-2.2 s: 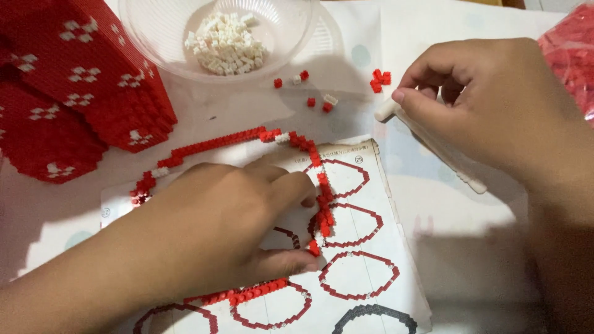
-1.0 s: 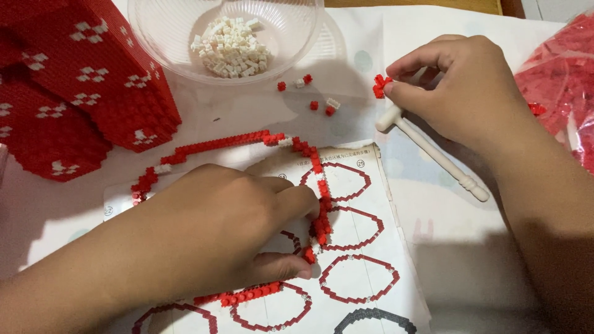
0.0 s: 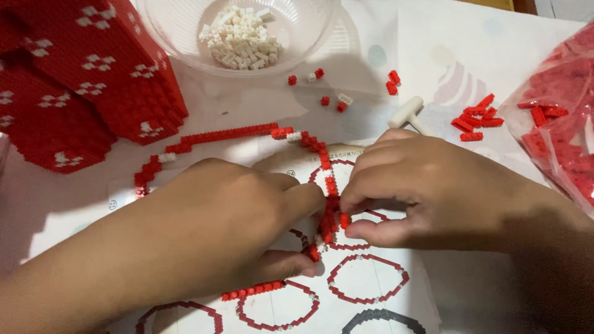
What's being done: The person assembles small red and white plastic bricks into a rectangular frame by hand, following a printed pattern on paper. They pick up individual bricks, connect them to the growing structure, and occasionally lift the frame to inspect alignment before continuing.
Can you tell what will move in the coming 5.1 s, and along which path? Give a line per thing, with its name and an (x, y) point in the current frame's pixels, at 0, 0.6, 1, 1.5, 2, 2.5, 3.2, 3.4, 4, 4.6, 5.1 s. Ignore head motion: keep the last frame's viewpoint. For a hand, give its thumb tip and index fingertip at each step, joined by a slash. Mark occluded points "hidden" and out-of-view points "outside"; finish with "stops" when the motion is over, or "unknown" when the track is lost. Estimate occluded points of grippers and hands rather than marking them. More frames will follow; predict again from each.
short red brick: (345, 221) (346, 222) (352, 204) (348, 191) (348, 189) (351, 187) (339, 206) (341, 206) (342, 205) stops
left hand: (310, 270)/(293, 220) (312, 268)/(295, 219) (309, 272)/(301, 222) (310, 270)/(306, 219) (308, 267)/(302, 214) (308, 266)/(295, 211) (309, 265)/(296, 205) (313, 261)/(290, 213) (325, 253)/(305, 214) (324, 251)/(306, 224) (323, 251)/(303, 220)
right hand: (350, 236)/(350, 216) (353, 236)/(349, 219) (351, 216)/(352, 204) (351, 208)/(352, 190) (355, 201)/(351, 184) (359, 201)/(351, 189) (347, 213)/(337, 201) (347, 210)/(338, 201) (349, 210)/(343, 201) (350, 207)/(336, 197) (353, 205)/(338, 195)

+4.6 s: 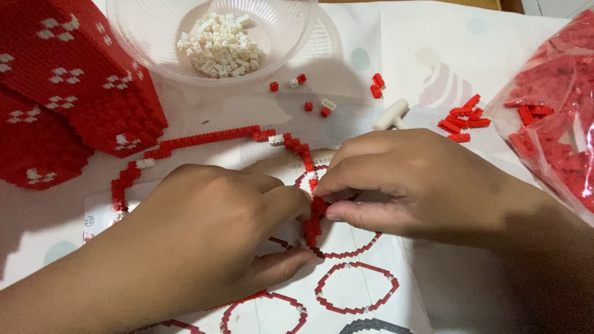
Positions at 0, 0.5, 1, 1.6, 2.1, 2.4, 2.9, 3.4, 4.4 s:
short red brick: (320, 207) (321, 204) (333, 204) (337, 203) (320, 216) (318, 220) stops
left hand: (307, 256)/(289, 229) (307, 256)/(286, 225) (305, 258)/(286, 219) (307, 267)/(283, 223) (306, 270)/(292, 234) (311, 272)/(297, 238) (315, 270)/(303, 231) (314, 268)/(296, 237) (312, 250)/(297, 238)
right hand: (331, 210)/(317, 200) (334, 208)/(320, 199) (342, 213)/(335, 206) (344, 210)/(342, 202) (328, 221)/(319, 209) (326, 223)/(318, 211) (324, 222)/(318, 217) (327, 218)/(319, 213) (327, 227)/(317, 220)

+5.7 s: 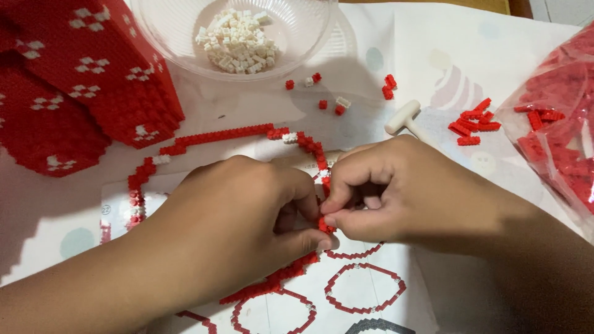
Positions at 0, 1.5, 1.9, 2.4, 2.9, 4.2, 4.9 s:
left hand: (326, 244)/(307, 232) (306, 245)/(301, 227) (312, 280)/(304, 222) stops
right hand: (334, 221)/(336, 227) (356, 204)/(349, 203) (351, 232)/(332, 208) (352, 224)/(338, 214) (377, 253)/(362, 258) (399, 249)/(362, 264) (415, 293)/(396, 309)

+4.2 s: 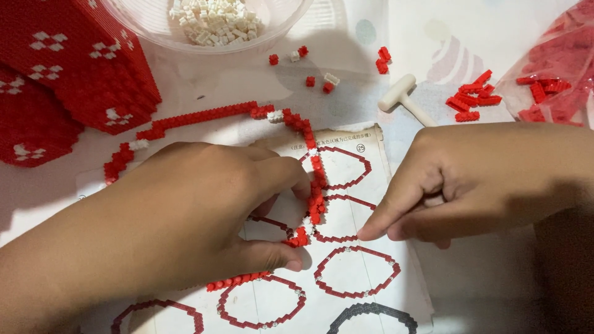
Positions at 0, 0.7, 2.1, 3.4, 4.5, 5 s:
red and white brick frame: (313, 149) (313, 149) (321, 164) (329, 160) (318, 115) (284, 99)
tiny red brick: (328, 87) (328, 87) (328, 87) (328, 87) hidden (300, 145)
left hand: (301, 267)/(290, 216) (301, 267)/(290, 215) (309, 273)/(294, 228) (272, 279)/(274, 247) (265, 256)/(278, 222) (249, 262)/(263, 228)
right hand: (395, 234)/(356, 251) (410, 280)/(390, 297) (364, 162)/(343, 160) (373, 86)/(365, 86) (324, 103)/(308, 93) (303, 148)/(304, 138)

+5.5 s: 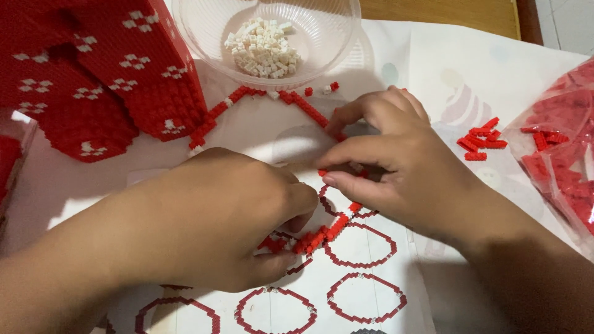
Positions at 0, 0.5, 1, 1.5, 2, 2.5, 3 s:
tiny red brick: (322, 173) (322, 171) (317, 171) (320, 239) (319, 235) (316, 238) (314, 237)
left hand: (296, 263)/(270, 238) (296, 262)/(271, 239) (319, 270)/(276, 228) (305, 269)/(273, 247) (306, 275)/(285, 249) (307, 274)/(281, 249) (305, 274)/(278, 246)
right hand: (326, 173)/(318, 167) (328, 178)/(321, 175) (326, 177)/(319, 166) (325, 241)/(321, 238) stops

